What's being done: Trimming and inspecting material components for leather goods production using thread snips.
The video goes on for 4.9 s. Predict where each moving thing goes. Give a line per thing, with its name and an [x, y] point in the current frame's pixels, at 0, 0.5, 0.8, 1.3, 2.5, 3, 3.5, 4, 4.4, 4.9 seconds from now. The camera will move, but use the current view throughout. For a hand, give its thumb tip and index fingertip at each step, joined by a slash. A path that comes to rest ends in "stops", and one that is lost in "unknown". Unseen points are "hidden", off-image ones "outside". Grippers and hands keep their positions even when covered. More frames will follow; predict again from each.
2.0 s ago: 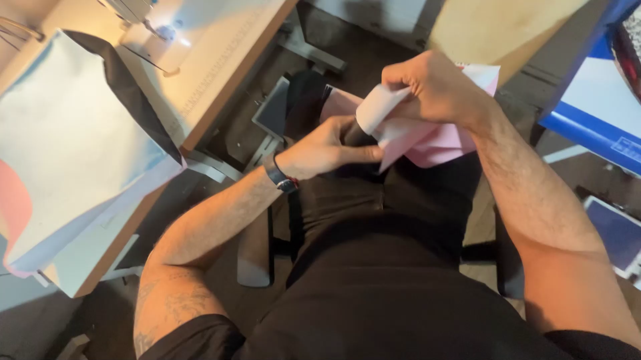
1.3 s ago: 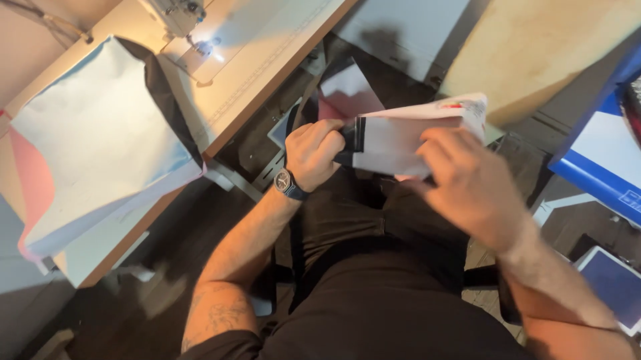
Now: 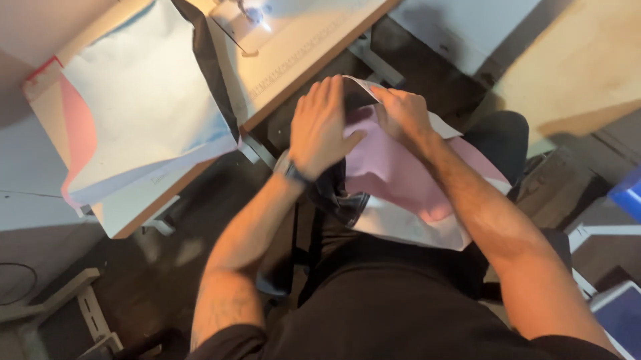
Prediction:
pink, white and black sewn fabric piece: [411, 180] [432, 180] [441, 183] [438, 183] [458, 76] [429, 134] [426, 124] [411, 118] [379, 107] [396, 126]
black thread snips: hidden hidden hidden hidden outside outside [618, 247] [453, 172] [414, 165] [446, 139]
left hand: [362, 132]/[336, 76] [352, 116]/[364, 97] [360, 145]/[360, 122] [385, 127]/[362, 127] [350, 68]/[353, 97] [435, 190]/[431, 204] [424, 150]/[427, 168] [405, 130]/[409, 145] [403, 127]/[407, 142] [337, 101]/[341, 95]
right hand: [379, 104]/[369, 91] [378, 144]/[373, 129] [386, 154]/[384, 145] [383, 188]/[386, 174] outside outside [624, 265]/[626, 254] [446, 182]/[443, 166] [428, 177]/[417, 163] [448, 151]/[438, 136]

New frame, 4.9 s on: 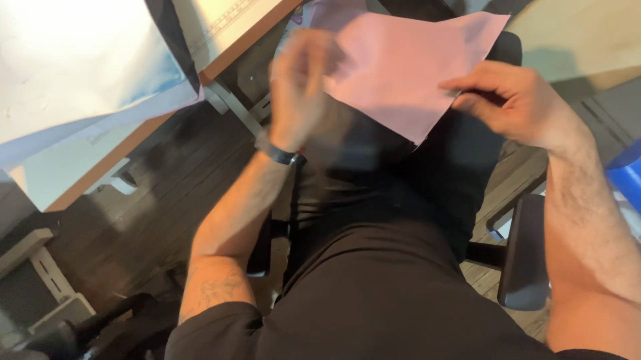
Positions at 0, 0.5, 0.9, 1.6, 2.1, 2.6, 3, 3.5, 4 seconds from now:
pink, white and black sewn fabric piece: [396, 80] [399, 79] [420, 86] [430, 80] [421, 81] [421, 87] [414, 89] [412, 98] [422, 97]
black thread snips: [473, 96] [472, 120] [512, 137] [509, 144] [498, 156] [488, 160] [497, 129] [448, 191] [480, 186]
left hand: [326, 47]/[330, 38] [426, 157]/[419, 126] [416, 151]/[416, 142] [419, 146]/[415, 147] [422, 142]/[415, 147] [421, 149]/[416, 153] [333, 83]/[340, 88] [355, 90]/[335, 69] [259, 73]/[256, 58]
right hand: [455, 110]/[445, 92] [438, 131]/[435, 116] [450, 152]/[450, 132] [450, 154]/[452, 140] [458, 168]/[456, 162] [446, 172]/[448, 171] [460, 162]/[456, 128] [444, 197]/[430, 182] [474, 188]/[462, 176]

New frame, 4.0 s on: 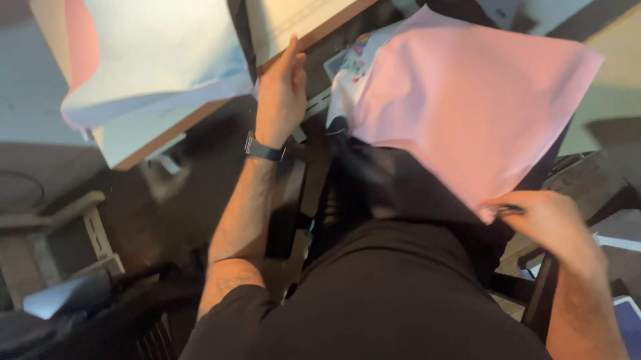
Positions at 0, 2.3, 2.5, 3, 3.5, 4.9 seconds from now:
pink, white and black sewn fabric piece: [456, 120] [486, 116] [477, 98] [469, 104] [467, 105] [469, 100]
black thread snips: [505, 210] hidden hidden [427, 147] [413, 157] [403, 143]
left hand: [307, 76]/[307, 62] [411, 106]/[437, 107] [375, 138]/[400, 137] [369, 157]/[379, 157] [371, 166]/[363, 163] [367, 162]/[363, 155]

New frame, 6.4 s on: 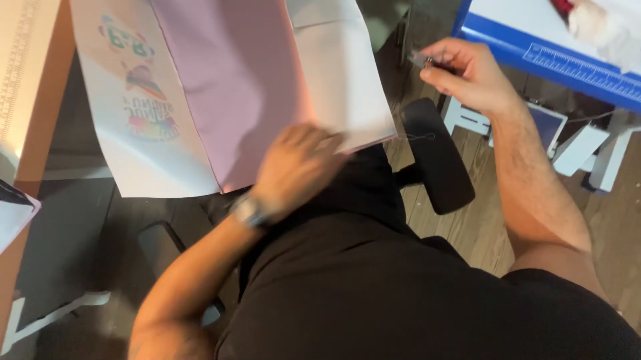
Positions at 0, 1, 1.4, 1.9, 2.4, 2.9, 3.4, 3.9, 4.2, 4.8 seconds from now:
pink, white and black sewn fabric piece: [240, 85] [230, 87] [232, 91] [231, 90] [236, 91] [235, 92] [228, 95] [230, 94] [228, 89] [222, 93]
black thread snips: [433, 63] [409, 90] [381, 101] [380, 105] [382, 104] [380, 106] [427, 70] [421, 77] [431, 69] [403, 91]
left hand: [341, 162]/[338, 139] [355, 120]/[357, 122] [355, 120]/[354, 122] [356, 121]/[356, 122] [356, 120]/[355, 123] [356, 118]/[356, 121] [346, 114]/[330, 78] [364, 149]/[358, 144] [328, 141]/[324, 141] [350, 154]/[345, 127]
right hand: [424, 80]/[420, 66] [414, 96]/[405, 90] [385, 91]/[377, 106] [382, 95]/[376, 110] [386, 91]/[378, 107] [384, 94]/[379, 110] [438, 55]/[422, 71] [430, 61]/[418, 77] [432, 61]/[421, 80] [408, 67]/[404, 85]

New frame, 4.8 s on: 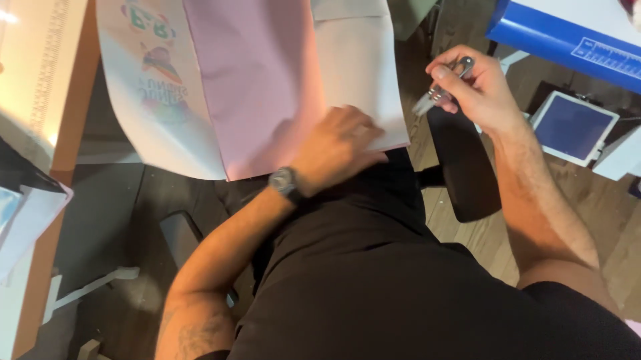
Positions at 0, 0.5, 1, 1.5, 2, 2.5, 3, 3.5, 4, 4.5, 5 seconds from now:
black thread snips: [443, 86] [448, 82] [438, 97] [417, 141] [410, 139] [409, 139] [412, 137] [418, 137] [405, 127] [396, 125] [489, 27]
left hand: [380, 150]/[377, 122] [391, 124]/[387, 121] [377, 137]/[385, 120] [376, 139]/[384, 120] [377, 136]/[384, 119] [378, 136]/[384, 121] [375, 137]/[384, 120] [379, 133]/[383, 121] [382, 127]/[380, 124] [382, 129]/[380, 126] [367, 130]/[365, 128]
right hand: [451, 61]/[444, 80] [445, 83]/[441, 78] [444, 104]/[437, 90] [420, 153]/[415, 131] [415, 147]/[412, 133] [415, 145]/[417, 140] [417, 146]/[418, 136] [420, 146]/[418, 131] [414, 120]/[409, 145] [406, 117]/[412, 142] [489, 52]/[477, 40]

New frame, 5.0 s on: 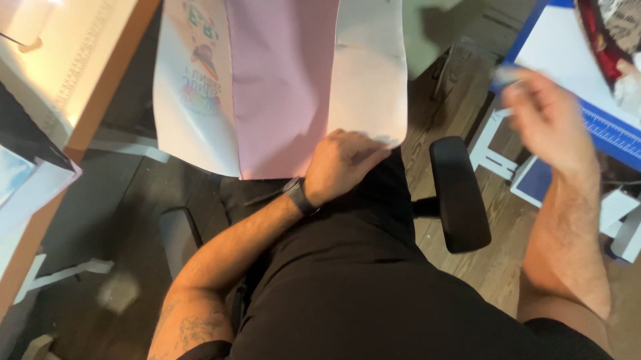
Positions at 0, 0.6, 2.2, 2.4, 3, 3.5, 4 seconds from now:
pink, white and black sewn fabric piece: [283, 85] [313, 76] outside outside [304, 41] [309, 41] [285, 50]
black thread snips: [509, 78] hidden [579, 41] [579, 41] [579, 41] [579, 41] hidden
left hand: [386, 154]/[383, 152] [360, 194]/[365, 185] outside unknown
right hand: [502, 98]/[491, 87] [540, 62]/[553, 33] outside unknown

